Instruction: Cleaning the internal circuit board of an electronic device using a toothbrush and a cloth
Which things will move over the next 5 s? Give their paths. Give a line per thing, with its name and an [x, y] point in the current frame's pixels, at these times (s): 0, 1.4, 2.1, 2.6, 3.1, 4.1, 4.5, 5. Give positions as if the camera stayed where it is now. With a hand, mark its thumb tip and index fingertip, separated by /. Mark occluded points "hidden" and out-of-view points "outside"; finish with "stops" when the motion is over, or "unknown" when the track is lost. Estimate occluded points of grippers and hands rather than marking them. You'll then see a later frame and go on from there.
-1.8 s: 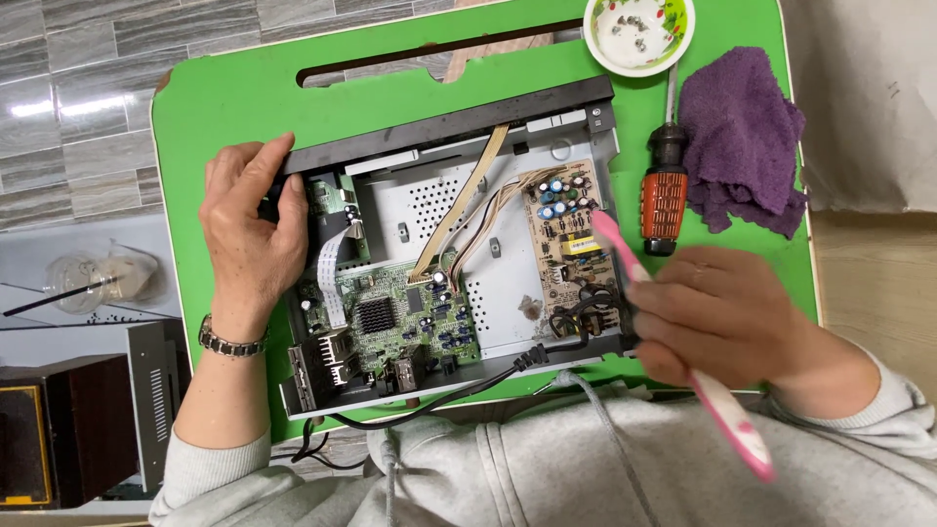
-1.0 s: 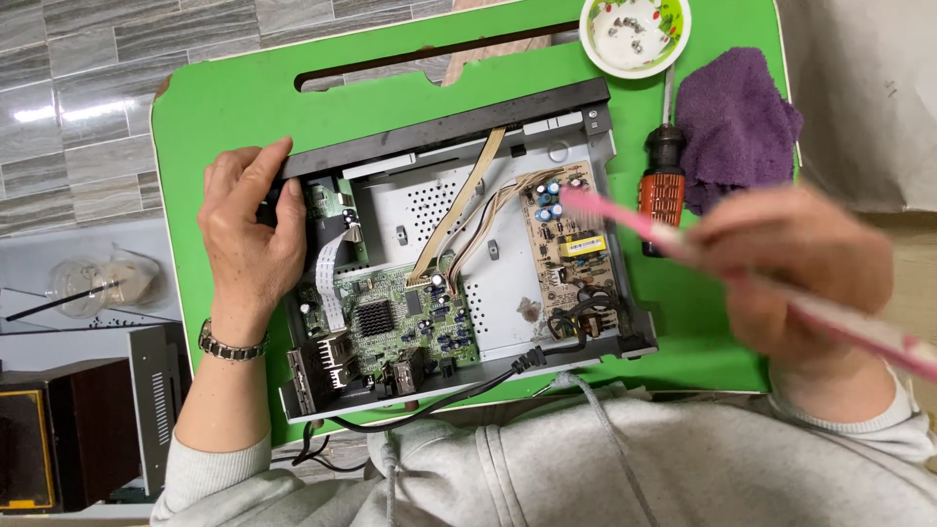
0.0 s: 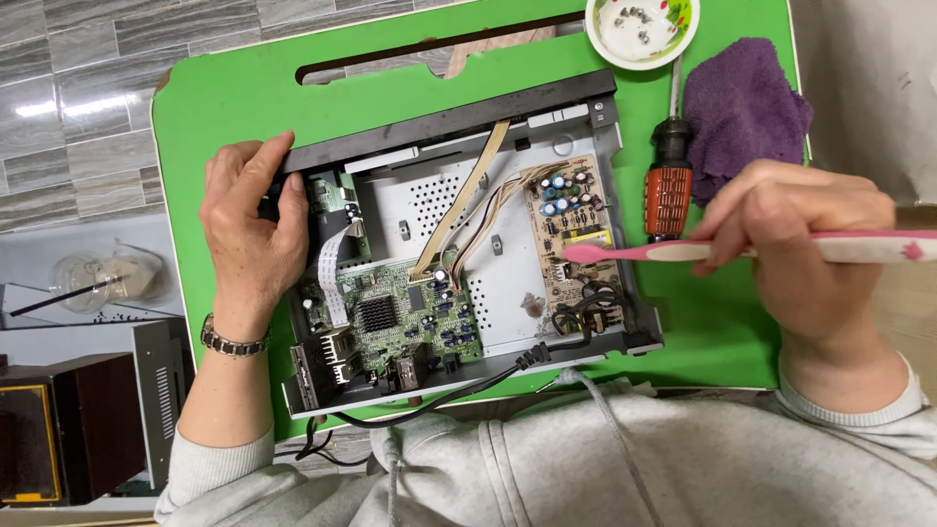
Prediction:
pink and white toothbrush: [754, 249] [673, 326] [653, 330] [643, 327] [648, 337] [662, 326] [669, 327] [728, 304]
left hand: [290, 174]/[289, 138] [292, 174]/[290, 137] [293, 175]/[292, 138] [291, 175]/[290, 138] [289, 176]/[288, 138] [295, 177]/[292, 137] [294, 178]/[290, 137] [298, 251]/[311, 195]
right hand: [758, 184]/[718, 260] [625, 286]/[638, 314] [587, 290]/[612, 320] [583, 291]/[601, 317] [590, 321]/[591, 317] [617, 305]/[635, 320] [627, 298]/[639, 322] [792, 291]/[743, 327]

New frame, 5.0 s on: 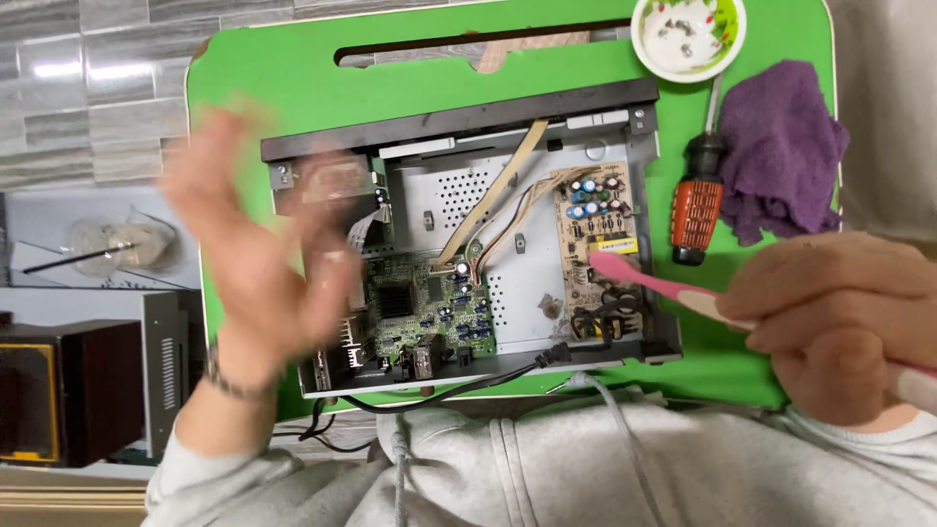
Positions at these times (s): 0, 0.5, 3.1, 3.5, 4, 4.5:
pink and white toothbrush: [761, 322] [806, 357] outside outside [933, 288] [872, 277]
purple cloth: [780, 149] [780, 149] [804, 172] [801, 71] [387, 184] [378, 192]
left hand: [331, 232]/[348, 177] [566, 340]/[506, 226] [761, 234]/[839, 158] outside [441, 188]/[449, 191] [453, 225]/[495, 186]
right hand: [834, 314]/[772, 346] [797, 340]/[743, 336] outside unknown

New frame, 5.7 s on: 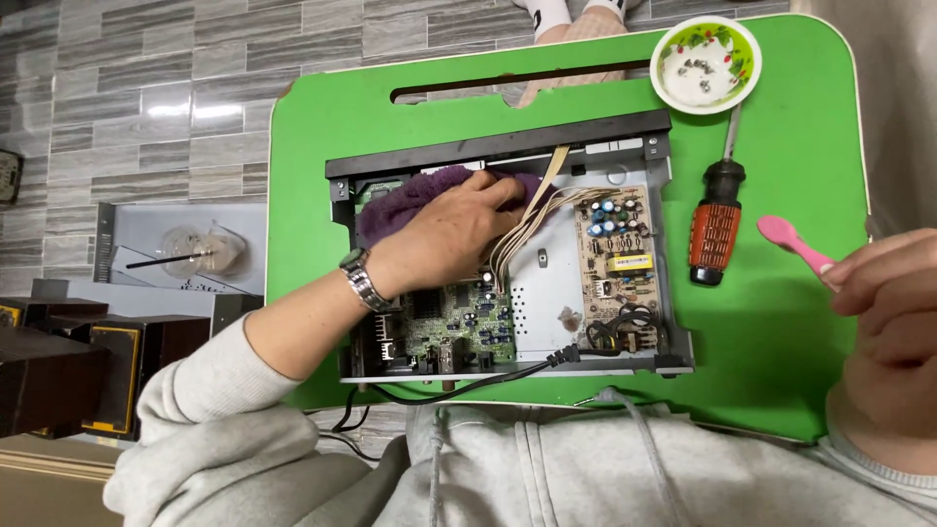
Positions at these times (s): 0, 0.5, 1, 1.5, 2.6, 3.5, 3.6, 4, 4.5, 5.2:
pink and white toothbrush: [846, 284] [850, 292] [847, 290] [856, 287] [868, 301] [855, 289] [858, 289] [861, 294] [847, 278] [837, 205]
purple cloth: [425, 208] [428, 211] [431, 213] [440, 204] [488, 250] [488, 255] [489, 254] [501, 291] [236, 77] [312, 136]
left hand: [471, 238]/[528, 226] [492, 236]/[528, 192] [469, 243]/[499, 234] [409, 231]/[438, 226] [557, 283]/[536, 253] [525, 349]/[531, 352] [525, 347]/[527, 348] [490, 277]/[484, 307] [175, 40]/[218, 48] [381, 142]/[391, 143]
right hand: [905, 302]/[871, 360] outside/[855, 359] [931, 322]/[870, 363] [931, 330]/[872, 360] outside/[860, 351] outside/[863, 352] outside/[865, 354] outside/[864, 363] [909, 284]/[874, 345] [886, 136]/[865, 214]

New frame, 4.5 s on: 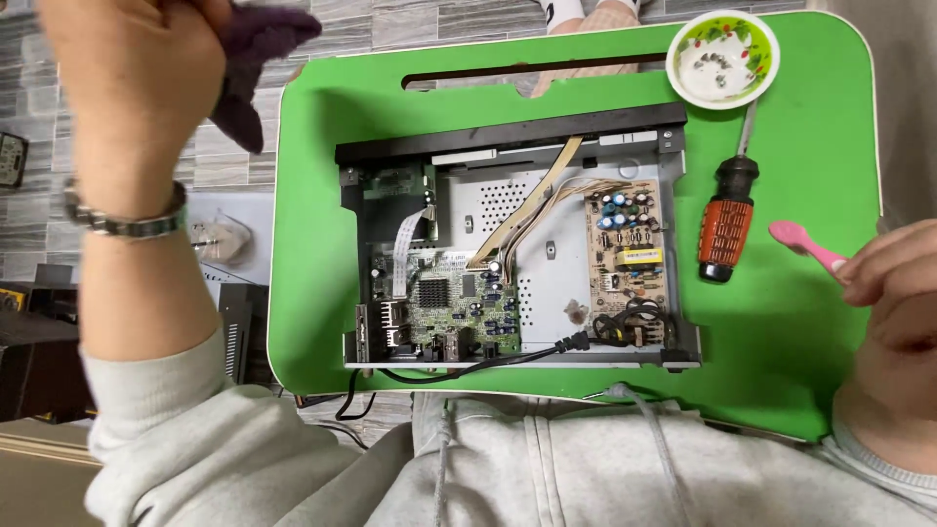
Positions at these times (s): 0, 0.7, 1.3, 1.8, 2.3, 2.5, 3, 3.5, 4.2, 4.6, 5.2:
pink and white toothbrush: [857, 278] [850, 204] [784, 269] [746, 272] [687, 302] [659, 296] [650, 288] [744, 305] [711, 290] [670, 307] [715, 294]
purple cloth: [249, 62] [322, 122] stops
left hand: [190, 22]/[233, 31] [392, 131]/[402, 132] [393, 133]/[403, 135] [395, 133]/[402, 135] [394, 133]/[404, 135] [395, 133]/[403, 133] [397, 131]/[405, 133] [398, 132]/[394, 129] [418, 144]/[403, 133] stops
right hand: [920, 285]/[881, 345] [904, 135]/[879, 214] [721, 260]/[737, 278] [715, 282]/[701, 266] [677, 304]/[655, 287] [658, 297]/[637, 287] [643, 290]/[635, 283] [707, 293]/[727, 292] [654, 271]/[670, 286] [638, 293]/[650, 288] [674, 272]/[679, 289]

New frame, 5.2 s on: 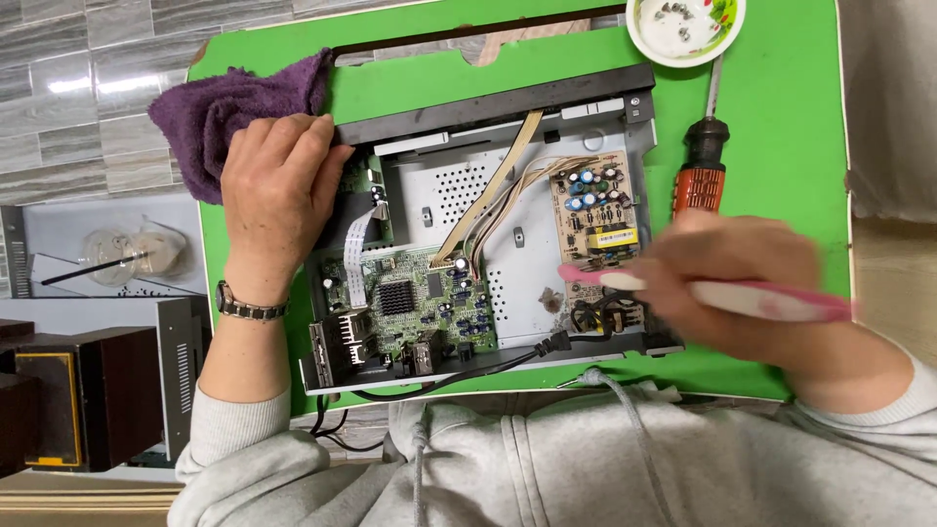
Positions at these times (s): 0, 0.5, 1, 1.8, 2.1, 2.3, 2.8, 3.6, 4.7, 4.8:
pink and white toothbrush: [691, 291] [697, 301] [684, 306] [670, 307] [683, 303] [754, 317] [650, 305] [636, 231] [667, 206] [641, 220]
right hand: [646, 271]/[652, 288] [633, 275]/[640, 287] [626, 281]/[660, 290] [624, 289]/[635, 290] [630, 293]/[649, 300] [728, 283]/[738, 309] [602, 279]/[631, 304] [592, 221]/[603, 252] [622, 183]/[640, 215] [605, 199]/[622, 229]

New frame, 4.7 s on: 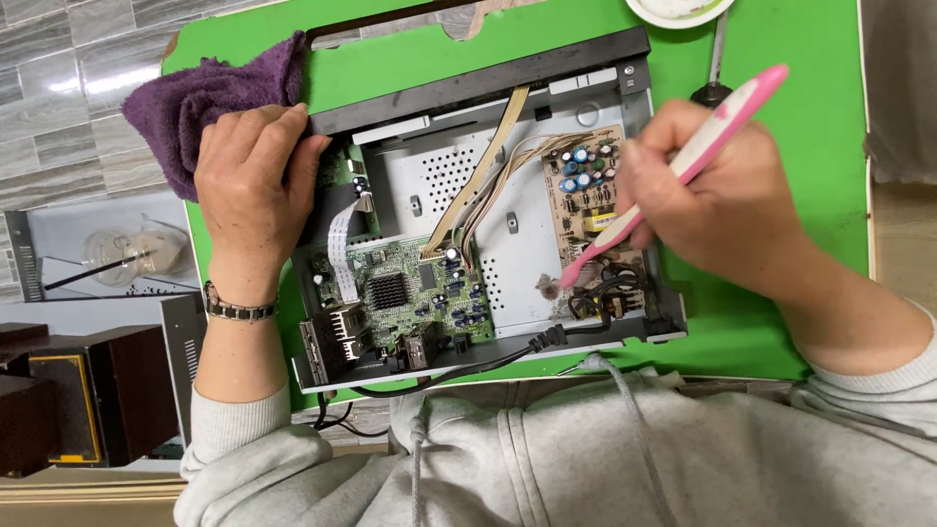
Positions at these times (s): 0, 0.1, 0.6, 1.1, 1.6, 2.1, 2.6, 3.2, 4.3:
pink and white toothbrush: [666, 181] [639, 198] [719, 213] [698, 277] [741, 230] [683, 180] [674, 177] [684, 155] [688, 159]
right hand: [617, 158]/[637, 192] [599, 176]/[618, 208] [653, 206]/[685, 232] [628, 288]/[672, 277] [646, 228]/[679, 269] [622, 179]/[654, 227] [639, 182]/[649, 204] [648, 173]/[651, 170] [662, 180]/[671, 176]

